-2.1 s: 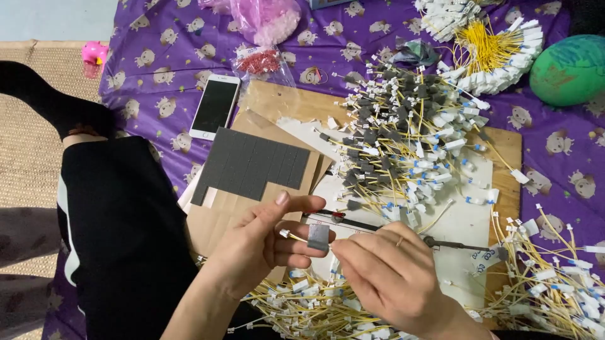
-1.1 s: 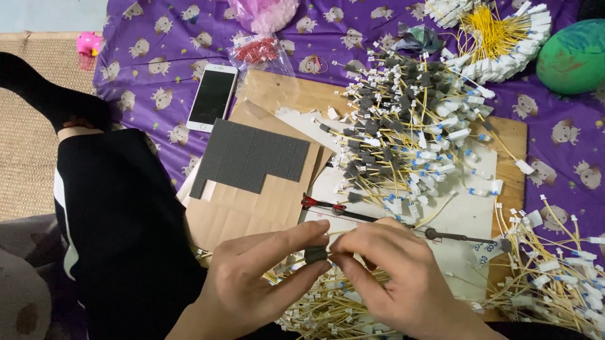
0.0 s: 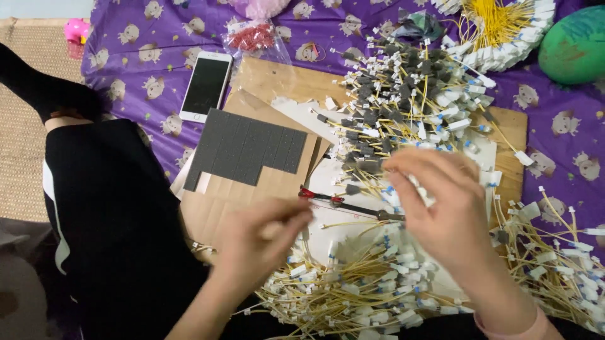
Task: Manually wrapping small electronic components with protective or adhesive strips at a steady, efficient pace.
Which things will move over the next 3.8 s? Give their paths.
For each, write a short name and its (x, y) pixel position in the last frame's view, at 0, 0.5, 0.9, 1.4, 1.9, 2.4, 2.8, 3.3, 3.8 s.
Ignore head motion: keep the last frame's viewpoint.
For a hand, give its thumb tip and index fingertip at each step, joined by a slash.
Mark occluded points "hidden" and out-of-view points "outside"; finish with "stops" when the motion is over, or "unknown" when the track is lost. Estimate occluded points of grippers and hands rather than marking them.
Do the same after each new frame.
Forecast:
gray foam strip: (193, 178) (193, 178) (193, 178) (200, 174) (204, 172) hidden hidden hidden (282, 233)
left hand: (308, 222)/(308, 205) (330, 253)/(340, 240) (292, 189)/(296, 184) (200, 192)/(202, 164) (200, 189)/(204, 167) (198, 189)/(205, 164) (193, 181)/(204, 164) (169, 170)/(194, 162) (278, 248)/(292, 223)
right hand: (393, 180)/(387, 169) (345, 231)/(318, 209) (337, 209)/(325, 192) (340, 212)/(328, 192) (341, 212)/(330, 194) (343, 212)/(327, 193) (344, 213)/(329, 195) stops

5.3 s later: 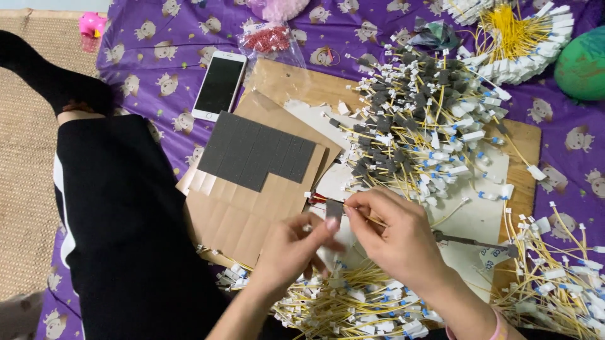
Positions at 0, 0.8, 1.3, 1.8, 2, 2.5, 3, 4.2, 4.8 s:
yellow wire with white connectors: (346, 206) (344, 227) (349, 235) (347, 247) (339, 245) (350, 254) hidden hidden hidden
gray foam strip: (334, 212) (332, 219) (334, 229) (333, 245) (325, 238) hidden hidden hidden hidden
yellow wire with white connectors: hidden hidden hidden hidden hidden hidden hidden (323, 201) (341, 206)
left hand: (334, 223)/(331, 243) (327, 231)/(321, 202) (318, 223)/(331, 199) (332, 266)/(336, 222) (329, 263)/(329, 214) (334, 277)/(346, 252) (325, 242)/(334, 237) (295, 189)/(296, 200) (300, 186)/(301, 160)
right hand: (353, 215)/(348, 207) (352, 236)/(348, 228) (354, 241)/(351, 239) (355, 255)/(352, 257) (353, 252)/(348, 244) (349, 270)/(342, 277) (411, 177)/(415, 141) (332, 207)/(325, 203) (346, 209)/(338, 197)

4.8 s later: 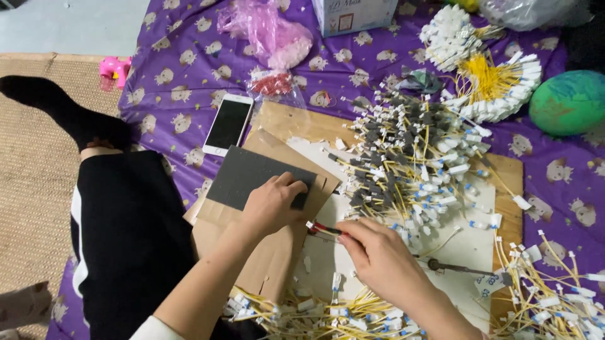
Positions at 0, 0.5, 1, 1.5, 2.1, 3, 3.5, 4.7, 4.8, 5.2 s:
yellow wire with white connectors: (340, 236) (341, 237) (340, 235) (342, 234) (341, 237) (343, 238) (342, 240) (341, 248) (340, 250) (347, 247)
gray foam strip: hidden hidden (302, 187) (278, 198) (325, 272) (340, 258) (330, 242) (329, 233) (325, 241) (334, 252)
left hand: (301, 216)/(303, 191) (307, 219)/(302, 195) (289, 198)/(300, 185) (273, 198)/(283, 207) (330, 273)/(316, 243) (339, 268)/(344, 279) (327, 248)/(334, 265) (278, 209)/(326, 230) (288, 212)/(324, 232) (332, 262)/(332, 226)
right hand: (345, 239)/(337, 228) (346, 242)/(338, 230) (345, 241)/(339, 229) (348, 240)/(338, 229) (344, 245)/(335, 233) (355, 252)/(337, 227) (350, 246)/(340, 235) (352, 256)/(346, 250) (352, 258)/(346, 252) (359, 257)/(354, 250)

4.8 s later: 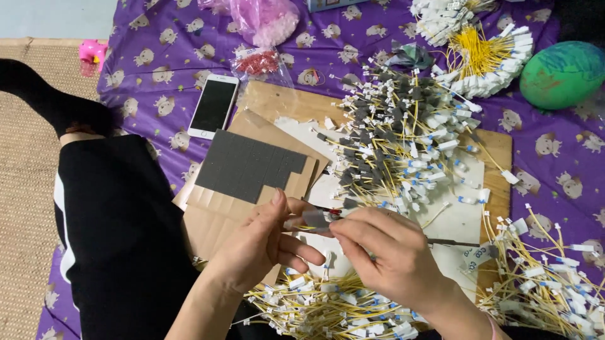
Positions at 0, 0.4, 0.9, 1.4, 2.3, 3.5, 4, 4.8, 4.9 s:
yellow wire with white connectors: (330, 228) (337, 225) (329, 243) (343, 246) (353, 241) hidden hidden hidden hidden
gray foam strip: (315, 219) (323, 230) (317, 235) (326, 242) hidden hidden hidden hidden hidden
left hand: (275, 192)/(314, 211) (321, 240)/(321, 205) (298, 240)/(315, 201) (323, 251)/(335, 212) (343, 252)/(353, 235) (317, 275)/(334, 269) (293, 203)/(299, 209) (272, 182)/(274, 176) (272, 177)/(274, 175)
right hand: (342, 235)/(335, 229) (349, 234)/(343, 227) (340, 250)/(336, 243) (346, 254)/(342, 259) (356, 255)/(350, 258) (332, 250)/(315, 245) (332, 222)/(321, 207) (337, 222)/(329, 208) (338, 223)/(330, 209)

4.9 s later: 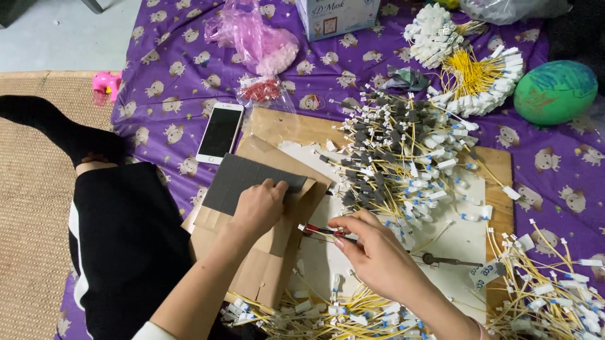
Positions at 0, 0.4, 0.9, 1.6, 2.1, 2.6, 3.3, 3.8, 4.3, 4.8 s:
yellow wire with white connectors: (335, 236) (334, 236) (333, 234) (332, 235) (331, 237) (332, 250) (329, 255) (343, 269) (343, 276) (344, 234)
gray foam strip: (289, 192) (271, 191) (292, 257) (321, 243) (323, 244) (319, 236) (317, 246) (330, 268) (328, 279) hidden
left hand: (275, 197)/(276, 194) (262, 203)/(278, 181) (266, 234)/(298, 251) (315, 245)/(295, 240) (320, 237)/(298, 245) (280, 218)/(325, 234) (275, 209)/(315, 221) (331, 294)/(335, 251) (341, 292)/(344, 271) (328, 254)/(329, 232)
right hand: (340, 242)/(331, 227) (340, 243)/(332, 227) (341, 241)/(336, 232) (339, 243)/(332, 236) (339, 246)/(330, 236) (341, 255)/(334, 248) (337, 262)/(333, 255) (350, 273)/(350, 282) (343, 278)/(337, 287) (360, 244)/(344, 237)

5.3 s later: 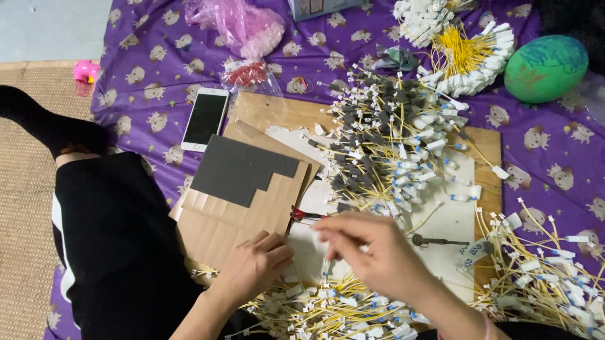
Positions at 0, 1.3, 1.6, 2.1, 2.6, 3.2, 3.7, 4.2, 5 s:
yellow wire with white connectors: hidden (321, 219) (321, 220) (322, 220) (322, 219) (322, 219) (322, 220) (322, 217) (322, 237)
gray foam strip: hidden (241, 195) (244, 195) (230, 194) (265, 209) (313, 230) (313, 230) (311, 226) (309, 239)
left hand: (286, 261)/(288, 254) (245, 210)/(235, 183) (237, 203)/(234, 195) (232, 212)/(245, 193) (271, 243)/(298, 247) (306, 230)/(287, 225) (308, 228)/(288, 227) (305, 241)/(318, 261) (298, 230)/(319, 229)
right hand: (332, 240)/(314, 232) (326, 225)/(322, 211) (326, 226)/(321, 213) (328, 225)/(319, 212) (326, 228)/(320, 212) (330, 228)/(320, 217) (330, 228)/(319, 218) (330, 225)/(324, 218) (329, 244)/(321, 232)

